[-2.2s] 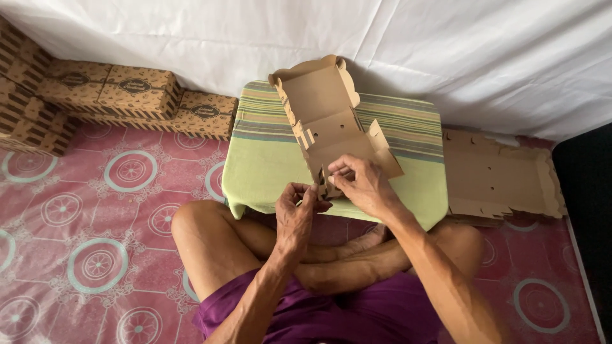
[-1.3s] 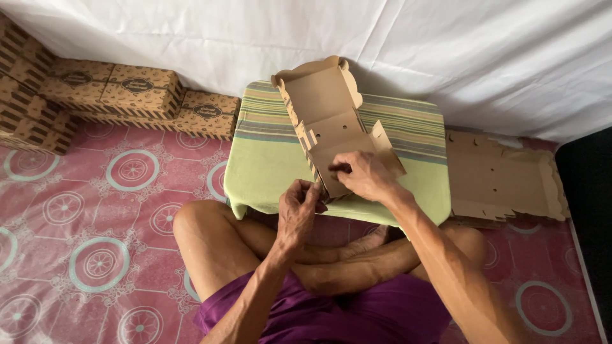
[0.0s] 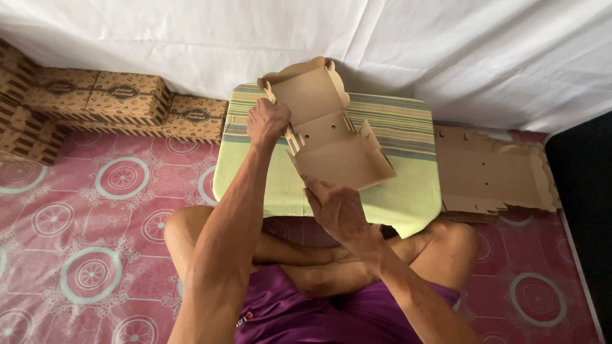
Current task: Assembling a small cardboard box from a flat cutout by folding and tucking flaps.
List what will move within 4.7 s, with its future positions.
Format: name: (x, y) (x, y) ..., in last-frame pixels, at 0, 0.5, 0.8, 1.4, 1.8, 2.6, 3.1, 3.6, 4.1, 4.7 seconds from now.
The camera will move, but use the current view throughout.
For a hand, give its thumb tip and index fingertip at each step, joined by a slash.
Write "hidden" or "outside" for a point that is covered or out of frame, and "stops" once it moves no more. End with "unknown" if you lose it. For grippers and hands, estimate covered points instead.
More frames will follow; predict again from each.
brown cardboard box with scalloped lid: (323, 132) (328, 134) (328, 134) (328, 137) (329, 142) stops
left hand: (282, 107)/(276, 118) (285, 102)/(278, 111) (285, 121)/(285, 130) (282, 128)/(284, 137) (303, 156)/(293, 167) (295, 161)/(296, 170) (296, 161)/(297, 169) (299, 162)/(299, 171) (281, 158)/(293, 169) (300, 159)/(292, 169)
right hand: (303, 186)/(304, 187) (306, 189)/(304, 184) (305, 178)/(313, 167) (303, 164)/(304, 160) (308, 167)/(305, 160) (310, 161)/(308, 158) (309, 159)/(305, 157) (306, 156)/(306, 156) (309, 156)/(308, 160) (354, 131)/(358, 129)

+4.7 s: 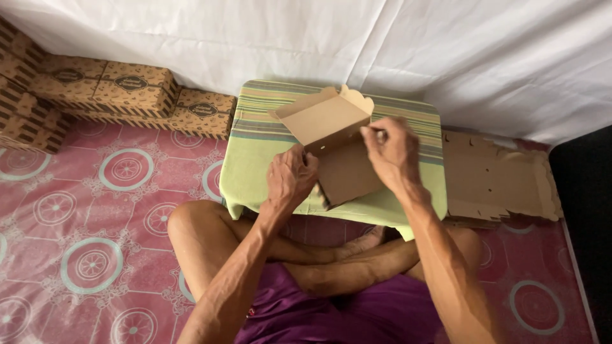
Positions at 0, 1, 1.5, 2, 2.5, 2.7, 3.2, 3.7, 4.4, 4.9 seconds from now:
brown cardboard box with scalloped lid: (340, 143) (315, 136) stops
left hand: (309, 156)/(301, 167) (347, 178)/(333, 184) (340, 180)/(331, 187) (340, 178)/(331, 187) (341, 179)/(332, 185) (341, 180)/(335, 184) (345, 176)/(340, 183) (337, 182)/(332, 188) (338, 184)/(330, 192) (353, 136)/(345, 141)
right hand: (365, 131)/(369, 129) (350, 167)/(351, 173) (356, 186)/(359, 178) (354, 186)/(358, 180) (351, 185)/(356, 180) (348, 185)/(355, 181) (344, 186)/(350, 182) (344, 186)/(350, 182) (347, 168)/(354, 171) (354, 153)/(350, 159)

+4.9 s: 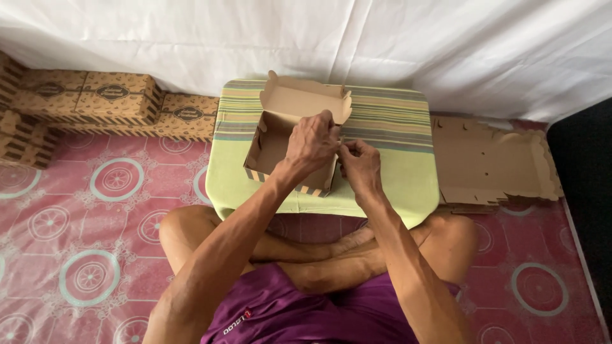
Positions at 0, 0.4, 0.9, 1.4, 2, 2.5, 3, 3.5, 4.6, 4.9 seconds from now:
left hand: (337, 129)/(330, 134) (329, 141)/(326, 146) (326, 142)/(324, 148) (327, 145)/(323, 151) (327, 146)/(326, 150) (330, 142)/(326, 147) (333, 148)/(328, 152) (331, 180)/(326, 177) (322, 179)/(326, 178) (326, 180)/(329, 180)
right hand: (340, 146)/(337, 153) (340, 143)/(344, 151) (337, 147)/(341, 153) (333, 150)/(336, 152) (339, 149)/(342, 157) (350, 151)/(339, 165) (346, 149)/(340, 146) (337, 146)/(338, 159) (336, 140)/(341, 151) (337, 141)/(343, 152)

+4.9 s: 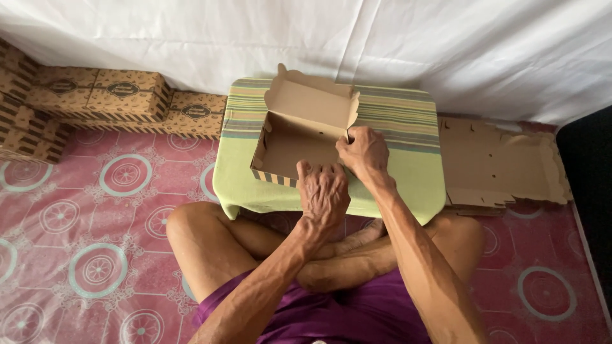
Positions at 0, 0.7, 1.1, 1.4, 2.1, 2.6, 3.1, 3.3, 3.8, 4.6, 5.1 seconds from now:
brown cardboard box with scalloped lid: (305, 132) (317, 139) (318, 138) (318, 138) (317, 139) (318, 141) (320, 140) (319, 139) (331, 147) (328, 143) (325, 141)
left hand: (333, 180)/(336, 180) (289, 136)/(273, 136) (281, 140)/(280, 141) (286, 139)/(280, 138) (286, 172)/(270, 169) (281, 140)/(268, 151) (287, 144)/(277, 146) (283, 144)/(275, 146) (272, 106)/(264, 114) (274, 117)/(261, 102) (262, 110)/(254, 103)
right hand: (344, 141)/(350, 152) (345, 159)/(369, 172) (343, 164)/(370, 177) (349, 170)/(365, 181) (341, 178)/(360, 176) (351, 142)/(369, 155) (354, 148)/(364, 156) (354, 147)/(364, 155) (362, 140)/(379, 148) (354, 89)/(370, 74) (358, 68)/(362, 58)

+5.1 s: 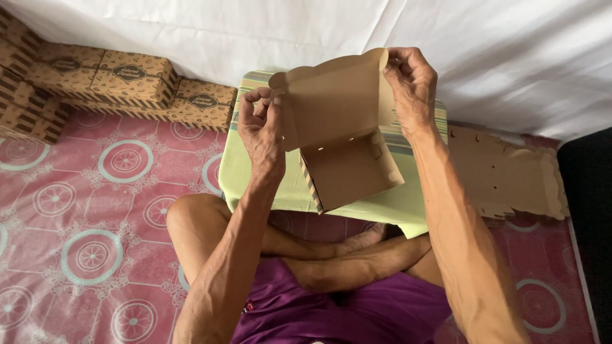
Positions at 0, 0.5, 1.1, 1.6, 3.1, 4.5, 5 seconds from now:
brown cardboard box with scalloped lid: (339, 138) (339, 138) (341, 139) (341, 140) (348, 136) stops
left hand: (278, 102)/(271, 94) (282, 97)/(285, 87) (278, 99)/(289, 86) (279, 105)/(296, 95) (316, 119)/(284, 85) (311, 126)/(311, 128) (315, 130)/(314, 130)
right hand: (378, 65)/(383, 56) (383, 70)/(386, 57) (391, 80)/(390, 73) (409, 71)/(400, 77) (378, 105)/(393, 90) (327, 123)/(327, 129) (325, 125)/(328, 132)

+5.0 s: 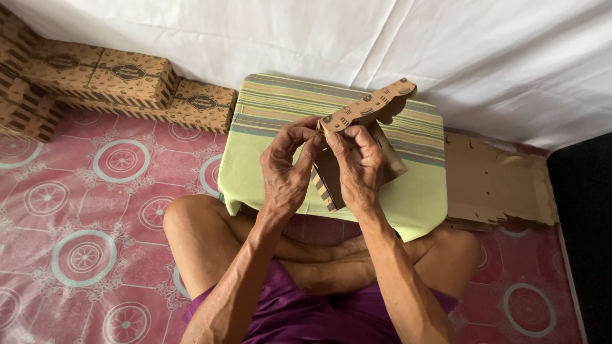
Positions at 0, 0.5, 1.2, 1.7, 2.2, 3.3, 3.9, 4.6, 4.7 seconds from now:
brown cardboard box with scalloped lid: (356, 144) (356, 145) (357, 147) (357, 145) (358, 146) (361, 144) (357, 149) (325, 142) (326, 140)
left hand: (320, 139)/(320, 139) (316, 144)/(317, 143) (323, 144)/(326, 140) (323, 144)/(316, 126) (323, 145)/(316, 130) (312, 142)/(319, 132) (332, 163)/(320, 125) (298, 112)/(299, 105) (291, 106)/(296, 95)
right hand: (330, 134)/(332, 141) (331, 140)/(335, 145) (330, 133)/(332, 140) (334, 130)/(332, 137) (323, 143)/(330, 140) (331, 134)/(338, 141) (363, 152)/(369, 141) (364, 195)/(366, 183) (376, 172)/(383, 157)

